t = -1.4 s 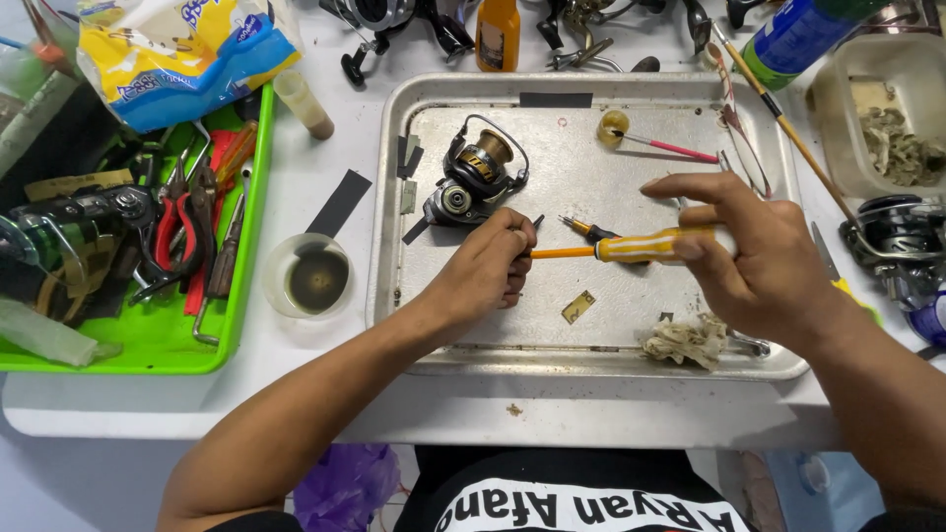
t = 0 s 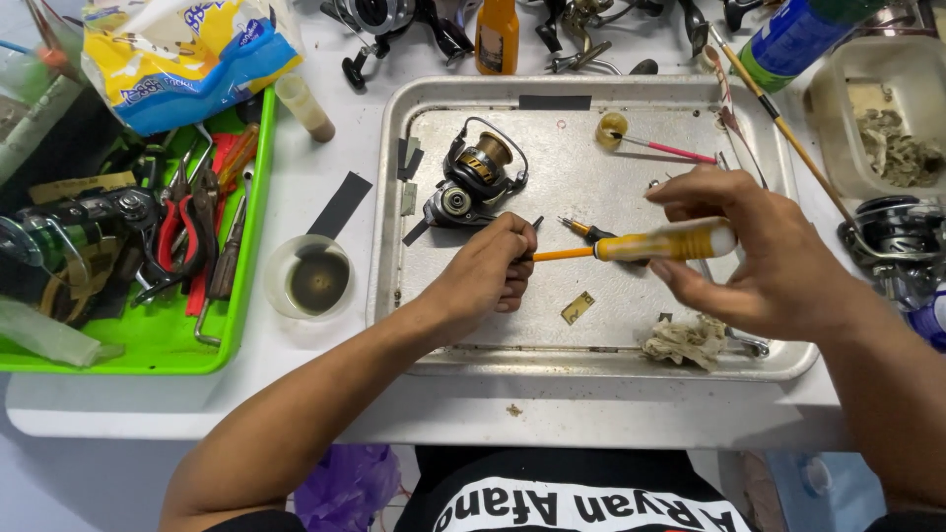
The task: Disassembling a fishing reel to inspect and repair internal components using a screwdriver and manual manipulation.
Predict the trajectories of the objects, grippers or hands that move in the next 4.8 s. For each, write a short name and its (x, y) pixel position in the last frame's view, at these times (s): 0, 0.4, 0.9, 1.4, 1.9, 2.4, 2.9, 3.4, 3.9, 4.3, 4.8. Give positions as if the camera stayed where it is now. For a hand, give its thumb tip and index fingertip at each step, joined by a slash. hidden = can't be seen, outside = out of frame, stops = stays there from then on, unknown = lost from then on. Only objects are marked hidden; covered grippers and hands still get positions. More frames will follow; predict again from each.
yellow-handled screwdriver: (627, 248) (628, 251) (628, 249) (640, 247) (647, 239) (638, 246) (633, 300) (632, 278) stops
black reel handle knob: (523, 262) (524, 262) (523, 264) (514, 269) (501, 263) (505, 285) (526, 280) (571, 291) (567, 287) (561, 286) (547, 279)
silver metal ring cap: hidden hidden hidden hidden hidden hidden hidden hidden (578, 284) (587, 274) (632, 215)
left hand: (519, 249)/(527, 252) (519, 252)/(529, 253) (520, 251)/(529, 255) (524, 251)/(529, 263) (538, 290)/(535, 282) (512, 307)/(495, 301) (537, 263)/(584, 274) (570, 278)/(596, 227) (561, 278)/(597, 227) (559, 274)/(599, 239) (548, 251)/(557, 268)
right hand: (658, 274)/(662, 196) (669, 277)/(656, 201) (677, 272)/(658, 253) (691, 263)/(682, 249) (694, 251)/(683, 232) (666, 250)/(654, 227) (671, 337)/(673, 308) (569, 317)/(581, 268) (586, 302)/(576, 272) (595, 291)/(581, 265) (628, 232)/(641, 206)

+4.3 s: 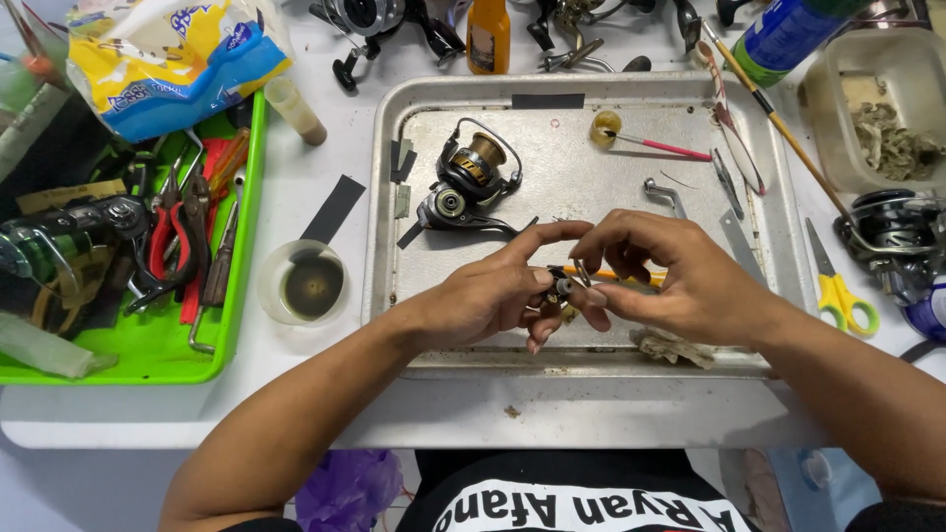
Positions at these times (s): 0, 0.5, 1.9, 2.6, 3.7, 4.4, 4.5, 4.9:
black reel handle knob: (556, 287) (542, 279) (559, 295) (524, 268) hidden hidden hidden hidden
silver metal ring cap: (582, 273) (627, 213) (615, 245) hidden (618, 225) stops
left hand: (554, 275)/(593, 238) (541, 252)/(552, 268) (546, 276)/(571, 285) (550, 274)/(556, 249) (546, 305)/(550, 291) (545, 304)/(546, 295) (547, 307)/(550, 300) (564, 306)/(569, 273)
right hand: (590, 291)/(576, 265) (623, 230)/(636, 203) (628, 247)/(610, 241) (620, 239)/(608, 247) (615, 300)/(594, 281) (592, 307)/(590, 296) (592, 311)/(590, 295) (639, 255)/(640, 243)

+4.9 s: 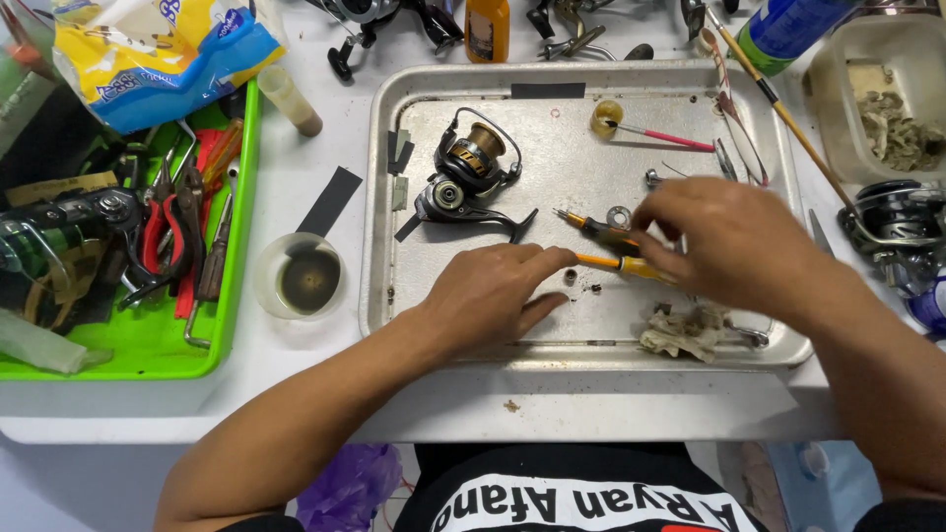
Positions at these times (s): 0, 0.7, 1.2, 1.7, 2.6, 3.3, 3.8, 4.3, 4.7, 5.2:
yellow-handled screwdriver: (630, 266) (630, 266) (630, 266) (630, 266) (630, 266) (630, 266) (630, 266) (606, 259) (608, 247) (604, 267)
black reel handle knob: hidden (524, 260) (538, 270) (552, 272) (561, 289) (560, 279) (556, 258) (543, 238) (539, 234) (525, 212)
left hand: (563, 297)/(567, 265) (534, 276)/(552, 238) (531, 280)/(565, 227) (538, 295)/(574, 235) (565, 310)/(586, 273) (551, 303)/(588, 269) (552, 279)/(581, 244) (541, 259)/(548, 220) (536, 255)/(541, 220) (519, 230)/(531, 193)
right hand: (639, 246)/(639, 234) (634, 283)/(616, 250) (600, 321)/(593, 304) (572, 280)/(564, 268) (576, 299)/(571, 279) (583, 291)/(588, 257) (628, 244)/(634, 233) (614, 271)/(632, 252) (635, 262)/(615, 249) (624, 292)/(635, 277)

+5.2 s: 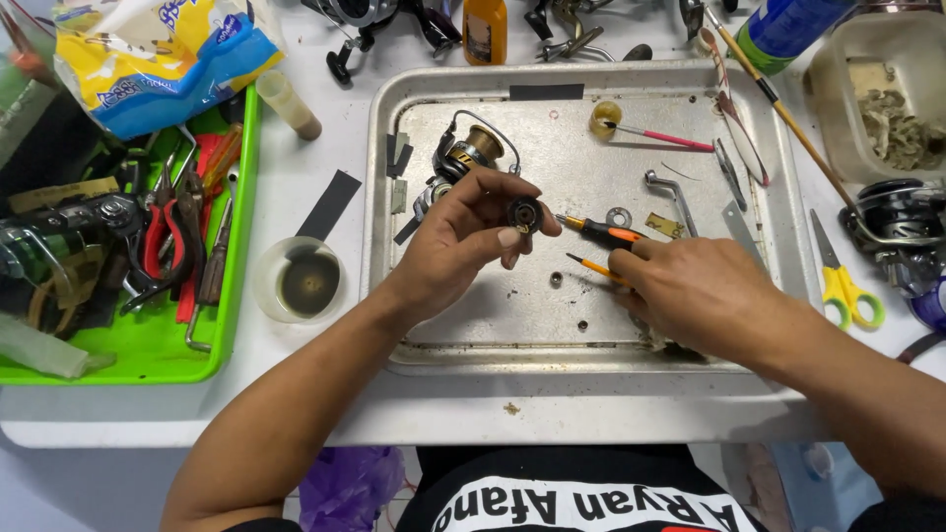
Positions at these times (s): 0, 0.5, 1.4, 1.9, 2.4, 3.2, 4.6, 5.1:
yellow-handled screwdriver: (603, 270) (629, 284) stops
black reel handle knob: (523, 216) (541, 249) (541, 245) (552, 256) (549, 259) (550, 267) (550, 264) (550, 257)
left hand: (517, 233)/(529, 196) (530, 274)/(541, 234) (536, 271)/(550, 228) (541, 277)/(567, 237) (540, 277)/(566, 241) (543, 290)/(574, 245) (538, 277)/(579, 236) (543, 265)/(585, 236)
right hand: (624, 294)/(636, 278) (604, 245)/(626, 231) (642, 270)/(606, 249) (635, 283)/(604, 259) (639, 286)/(606, 262) (646, 290)/(610, 263) (660, 274)/(623, 248) (644, 283)/(619, 252)

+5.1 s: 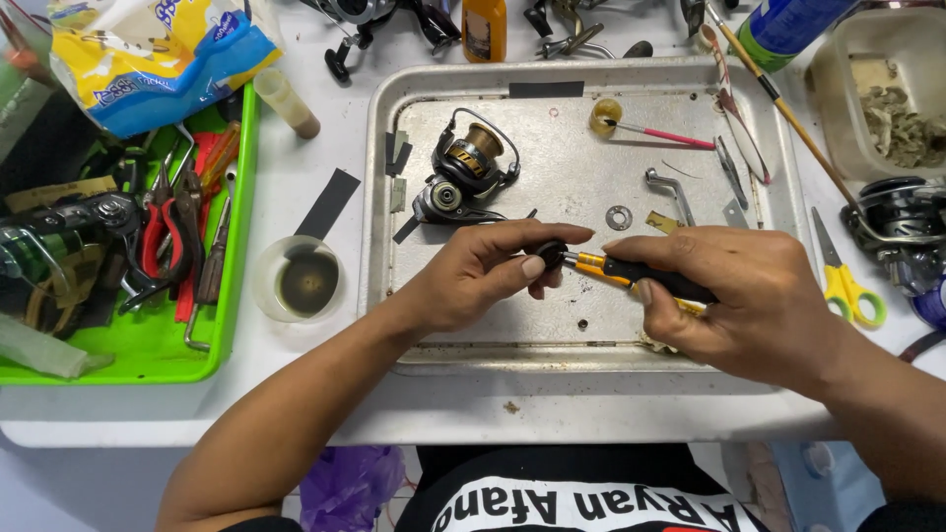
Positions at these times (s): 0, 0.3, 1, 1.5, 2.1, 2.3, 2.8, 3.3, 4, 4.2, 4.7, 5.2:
black and orange screwdriver: (639, 272) (632, 263) (611, 279) (615, 269) (628, 250) (632, 246) (628, 253) (636, 245) (624, 256) (619, 261) (628, 253) (629, 251)
black reel handle knob: (550, 256) (548, 244) (540, 242) (536, 238) (540, 238) (541, 238) (540, 238) (545, 246) (541, 237) (538, 234) (542, 239) (546, 242)
left hand: (543, 263)/(585, 235) (544, 256)/(578, 218) (546, 257)/(568, 225) (543, 251)/(566, 218) (546, 252)/(573, 222) (548, 253)/(574, 223) (547, 253)/(575, 221) (550, 260)/(583, 229) (548, 253)/(573, 212) (546, 251)/(571, 210) (549, 254)/(574, 214) (548, 256)/(580, 219)
right hand: (645, 282)/(619, 250) (636, 273)/(612, 238) (608, 283)/(593, 244) (615, 277)/(600, 240) (629, 255)/(599, 233) (631, 247)/(604, 232) (627, 259)/(601, 236) (639, 240)/(611, 232) (623, 263)/(599, 236) (619, 267)/(599, 236) (625, 256)/(599, 237) (630, 253)/(599, 240)

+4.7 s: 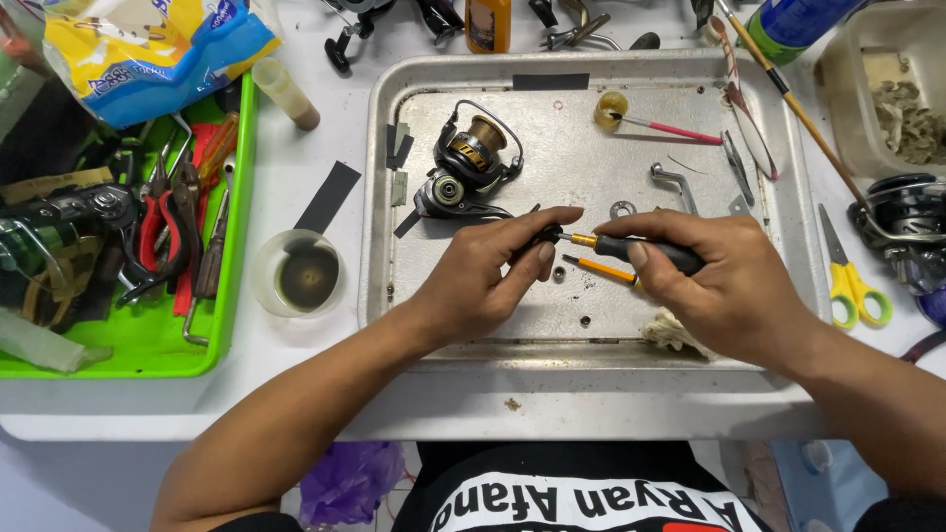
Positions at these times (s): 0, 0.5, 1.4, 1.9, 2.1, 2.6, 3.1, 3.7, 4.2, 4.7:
black and orange screwdriver: (633, 250) (634, 248) (643, 294) (631, 299) (624, 298) (620, 299) (641, 288) (639, 286) (640, 279) (626, 288)
black reel handle knob: (545, 235) (549, 238) (552, 261) (540, 248) (536, 245) (536, 244) (543, 253) stops
left hand: (553, 251)/(578, 210) (552, 252)/(584, 215) (557, 284)/(591, 256) (542, 273)/(574, 244) (536, 270)/(568, 238) (538, 270)/(563, 239) (529, 267)/(587, 251) (531, 267)/(579, 250) (538, 268)/(583, 254) (541, 268)/(579, 259)
right hand: (631, 253)/(604, 233) (636, 250)/(603, 236) (653, 291)/(617, 264) (630, 306)/(607, 263) (620, 304)/(605, 260) (617, 305)/(597, 263) (642, 298)/(619, 256) (637, 288)/(618, 255) (627, 294)/(611, 257) (612, 290)/(590, 264)

